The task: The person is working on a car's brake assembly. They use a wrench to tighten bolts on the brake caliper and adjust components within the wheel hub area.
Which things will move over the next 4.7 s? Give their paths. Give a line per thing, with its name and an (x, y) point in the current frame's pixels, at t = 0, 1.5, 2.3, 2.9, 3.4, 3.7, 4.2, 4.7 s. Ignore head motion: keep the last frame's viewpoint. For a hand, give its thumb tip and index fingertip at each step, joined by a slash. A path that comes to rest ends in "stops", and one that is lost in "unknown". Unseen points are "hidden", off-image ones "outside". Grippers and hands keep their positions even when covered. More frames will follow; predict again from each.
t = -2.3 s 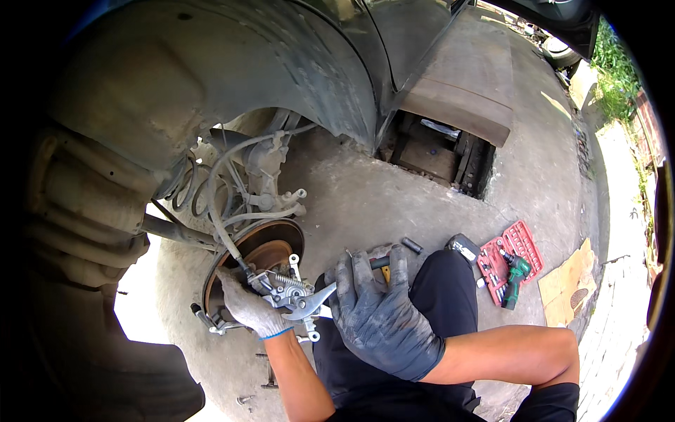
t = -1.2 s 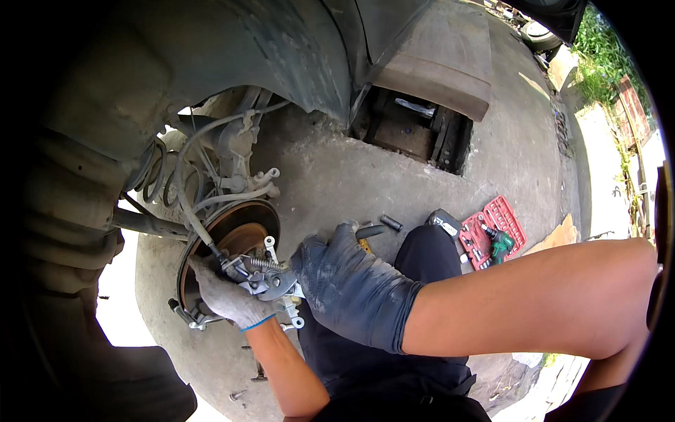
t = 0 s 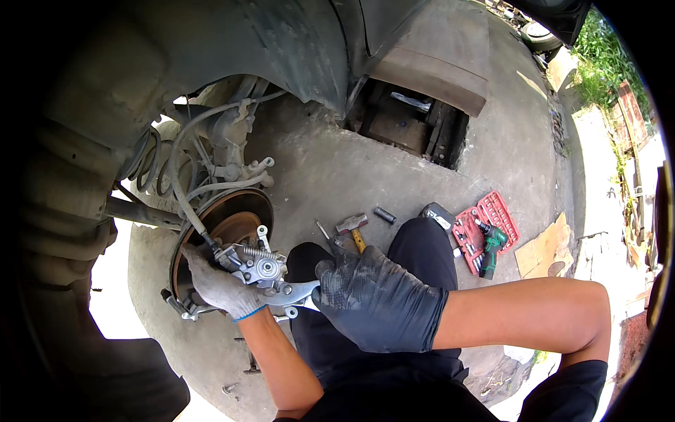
slip-joint pliers: (299, 294) (276, 275) (276, 280) (279, 294) stops
left hand: (180, 252)/(200, 239) (188, 247)/(209, 245) (190, 246)/(208, 234) (188, 242)/(212, 240) (189, 241)/(214, 238) (191, 243)/(214, 232) (195, 286)/(218, 236) (271, 266)/(229, 225)
right hand: (338, 307)/(338, 286) (317, 288)/(314, 267) (312, 301)/(317, 279) (312, 317)/(313, 304) (304, 330)/(310, 316) (302, 328)/(307, 317) stops

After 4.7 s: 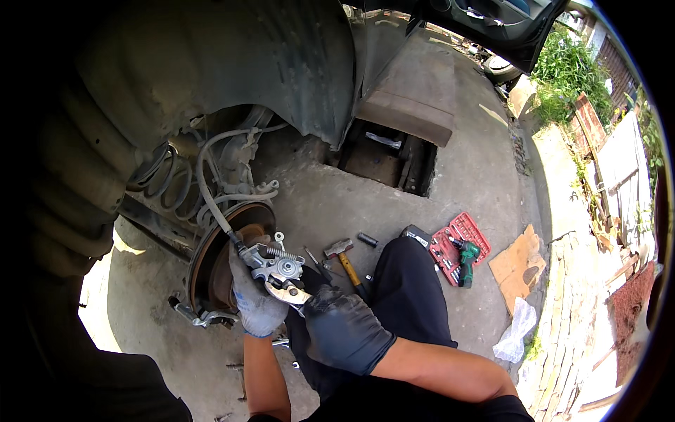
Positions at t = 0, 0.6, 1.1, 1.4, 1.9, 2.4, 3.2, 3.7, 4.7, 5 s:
silver brake caliper: (276, 266) (261, 275) (264, 260) (269, 254) (352, 227) (553, 158) outside (174, 359) (176, 365) (176, 334)
slip-joint pliers: (296, 295) (302, 291) (308, 274) (309, 267) (375, 230) (367, 234) stops
left hand: (285, 271)/(245, 234) (305, 267)/(261, 244) (315, 252)/(268, 238) (312, 246)/(261, 237) (315, 265)/(264, 242) (283, 287)/(245, 237) (139, 344)/(144, 325) (175, 302)/(181, 298) (188, 305)/(192, 298) (179, 295)/(184, 291)
right hand: (314, 329)/(318, 316) (304, 327)/(306, 309) (309, 320)/(313, 307) (308, 322)/(315, 315) (376, 248)/(381, 247) (314, 334)/(293, 242) (171, 346)/(158, 312) (187, 337)/(182, 322) (224, 316)/(183, 277) (221, 314)/(186, 278)

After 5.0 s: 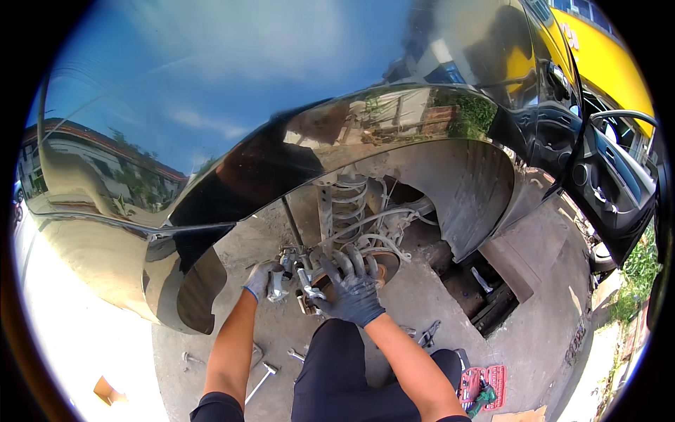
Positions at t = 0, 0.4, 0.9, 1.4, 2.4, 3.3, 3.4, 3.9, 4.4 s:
silver brake caliper: (293, 281) (299, 284) (305, 286) (311, 289) stops
brake pad: hidden hidden (449, 340) (392, 339) (337, 388) (286, 369) (290, 369) (297, 366) (284, 372)
brake pad: hidden hidden hidden hidden hidden (348, 367) (350, 371) (355, 379) (348, 371)
left hand: (279, 265)/(283, 267) (281, 266)/(290, 266) (284, 299)/(287, 291) (300, 393)/(297, 376) (334, 392)/(341, 386) (290, 381)/(289, 372) (295, 380)/(295, 371) (301, 378)/(300, 365) (285, 368)/(287, 366)
right hand: (318, 299)/(324, 260) (310, 299)/(312, 257) (442, 342)/(453, 326) (390, 361)/(392, 350) (333, 399)/(335, 381) (348, 368)/(354, 366) (350, 378)/(358, 379) (349, 388)/(358, 390) (341, 378)/(335, 365)

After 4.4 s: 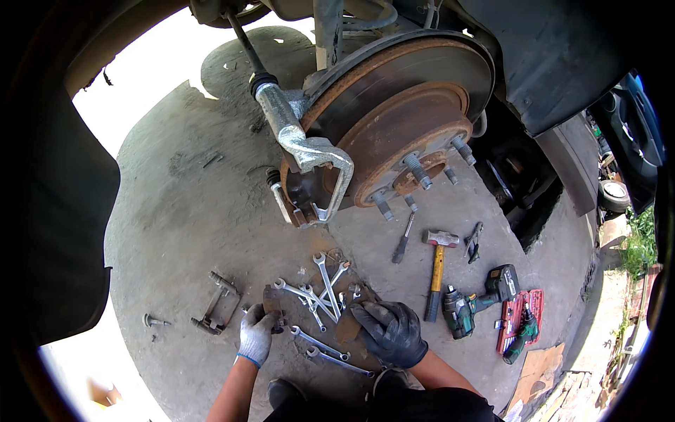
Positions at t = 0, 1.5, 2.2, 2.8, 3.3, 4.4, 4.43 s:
brake pad: (274, 320) (301, 328) (288, 331) (257, 310) (268, 126) (284, 115) (285, 116)
brake pad: (374, 313) (351, 336) (359, 305) (383, 289) (399, 277) stops
left hand: (276, 314)/(278, 309) (298, 340)/(306, 322) (283, 333)/(281, 306) (257, 305)/(266, 296) (268, 147)/(282, 141) (283, 116)/(295, 134) (285, 116)/(295, 134)
right hand: (366, 330)/(356, 310) (350, 344)/(350, 330) (359, 317)/(372, 313) (385, 274)/(382, 248) (352, 37)/(364, 38) (345, 28)/(357, 25) (347, 28)/(359, 26)

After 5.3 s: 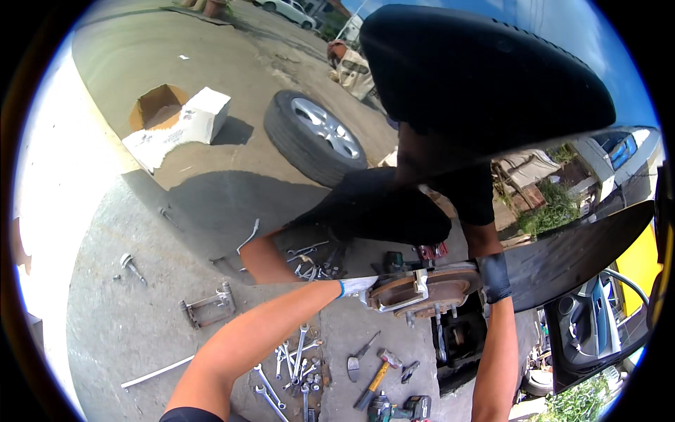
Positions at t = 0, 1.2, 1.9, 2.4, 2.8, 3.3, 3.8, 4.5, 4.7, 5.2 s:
left hand: (383, 261)/(382, 256) (398, 272)/(405, 270) (387, 289)/(399, 267) (414, 296)/(405, 274) (410, 295)/(407, 266) (408, 291)/(404, 266) (406, 293)/(401, 264) (390, 269)/(394, 266) (388, 268)/(389, 268) (384, 266)/(382, 272)
right hand: (469, 242)/(462, 242) (472, 248)/(471, 240) (471, 243)/(462, 246) (467, 243)/(460, 245) (462, 245)/(456, 244) (456, 242)/(455, 248) (456, 240)/(454, 242) (457, 241)/(453, 243) (458, 245)/(452, 243) (453, 243)/(453, 253)

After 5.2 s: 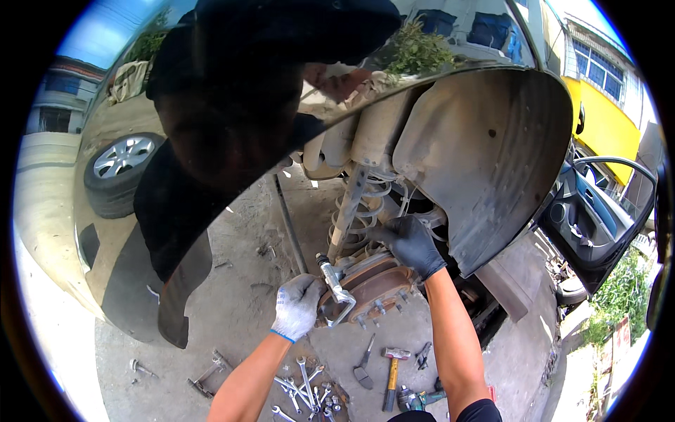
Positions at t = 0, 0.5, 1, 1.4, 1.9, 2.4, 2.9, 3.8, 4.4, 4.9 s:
brake pad: hidden hidden hidden hidden (275, 357) (278, 360) (282, 359) (287, 351) (274, 330) (282, 311)
left hand: (316, 286)/(319, 291) (308, 287)/(308, 296) (304, 286)/(305, 295) (287, 280)/(291, 286) (254, 328)/(252, 331) (273, 369)/(274, 354) (271, 344)/(287, 348) (274, 331)/(287, 345) (276, 337)/(273, 321) (287, 315)/(290, 300)
right hand: (369, 235)/(380, 242) (365, 234)/(378, 243) (365, 233)/(377, 243) (369, 233)/(380, 242) (369, 226)/(376, 234) (372, 224)/(374, 220) (371, 230)/(376, 227) (372, 226)/(381, 234) stops

